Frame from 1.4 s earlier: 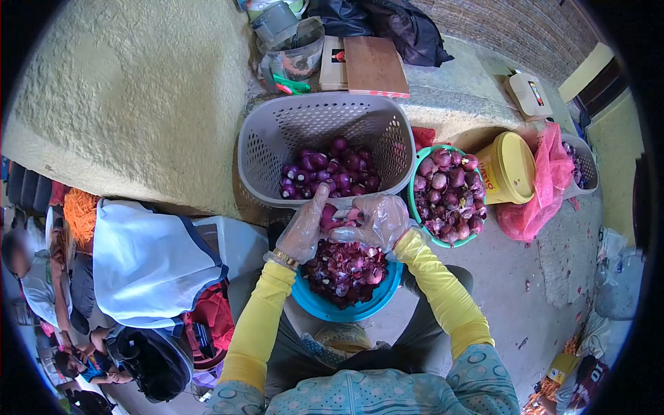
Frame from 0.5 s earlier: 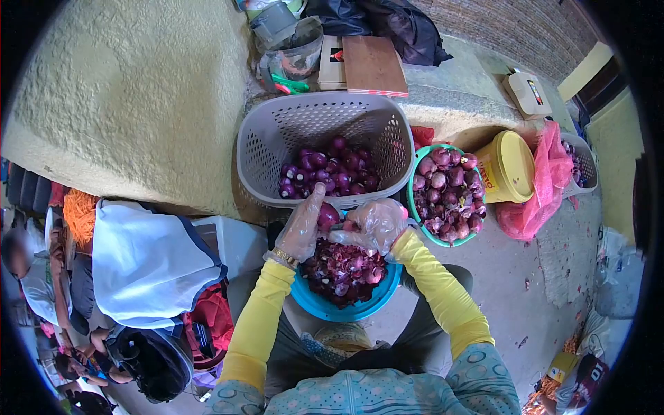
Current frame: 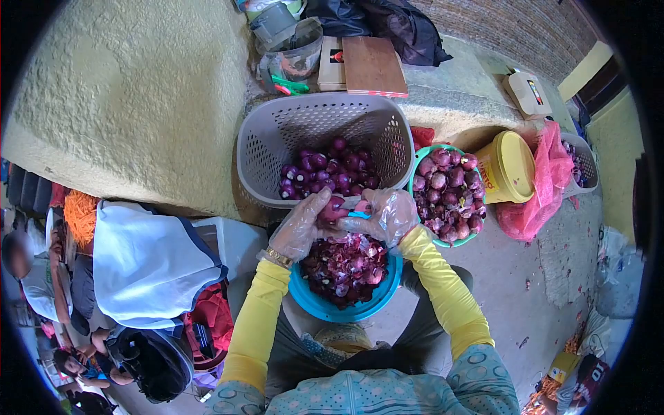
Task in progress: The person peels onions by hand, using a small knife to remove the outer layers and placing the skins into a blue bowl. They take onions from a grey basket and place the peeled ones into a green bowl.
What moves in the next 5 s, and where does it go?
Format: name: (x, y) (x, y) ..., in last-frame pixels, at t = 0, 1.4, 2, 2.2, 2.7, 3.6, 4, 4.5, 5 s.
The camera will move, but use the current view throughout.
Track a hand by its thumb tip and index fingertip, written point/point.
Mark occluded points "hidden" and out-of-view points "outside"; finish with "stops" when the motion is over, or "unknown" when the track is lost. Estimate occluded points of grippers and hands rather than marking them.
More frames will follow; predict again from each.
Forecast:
small knife with blue handle: (357, 214) (359, 213) (355, 214) (355, 214) (355, 213) (346, 214) (360, 214) (353, 217) (346, 224)
left hand: (323, 190)/(340, 195) (325, 187)/(350, 191) (322, 190)/(348, 193) (323, 192)/(348, 195) (322, 192)/(345, 194) (315, 187)/(339, 192) (322, 191)/(341, 189) (313, 188)/(332, 185) (307, 187)/(328, 188)
right hand: (343, 226)/(367, 210) (340, 230)/(366, 209) (338, 228)/(361, 209) (338, 225)/(362, 209) (338, 223)/(362, 209) (341, 232)/(355, 222) (341, 226)/(366, 206) (335, 229)/(357, 211) (334, 240)/(352, 222)

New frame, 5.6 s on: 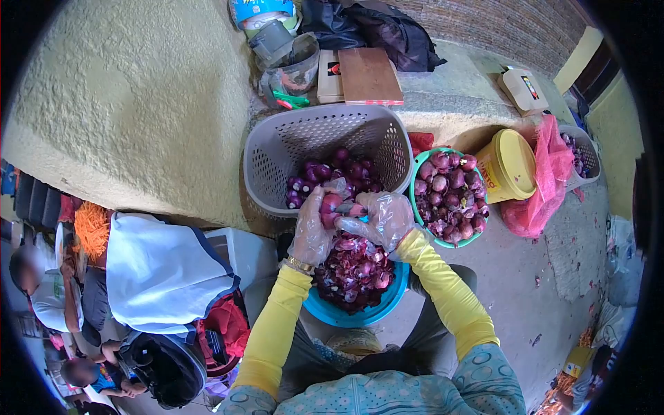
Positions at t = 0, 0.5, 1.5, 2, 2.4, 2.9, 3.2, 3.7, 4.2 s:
small knife with blue handle: (359, 218) (351, 215) (354, 218) (349, 217) (350, 245) (351, 218) (352, 218) (344, 234) (346, 233)
right hand: (340, 226)/(362, 214) (343, 226)/(358, 217) (339, 226)/(358, 216) (339, 228)/(354, 224) (343, 260)/(360, 244) (341, 230)/(362, 217) (341, 227)/(360, 216) (339, 243)/(358, 237) (340, 244)/(356, 229)

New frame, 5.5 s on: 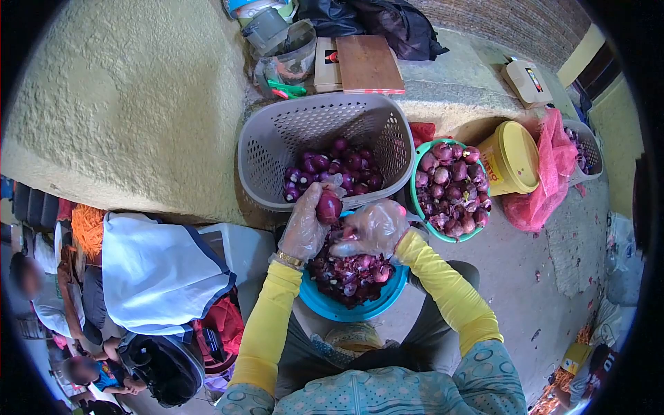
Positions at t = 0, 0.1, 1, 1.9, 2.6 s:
small knife with blue handle: (345, 238) (345, 219) (350, 214) (350, 219) (351, 223)
left hand: (311, 184)/(331, 181) (319, 186)/(340, 186) (319, 187)/(339, 193) (327, 189)/(345, 191) (332, 194)/(342, 199)
right hand: (337, 254)/(354, 231) (335, 239)/(355, 219) (340, 223)/(352, 214) (341, 232)/(358, 216) (343, 234)/(360, 214)

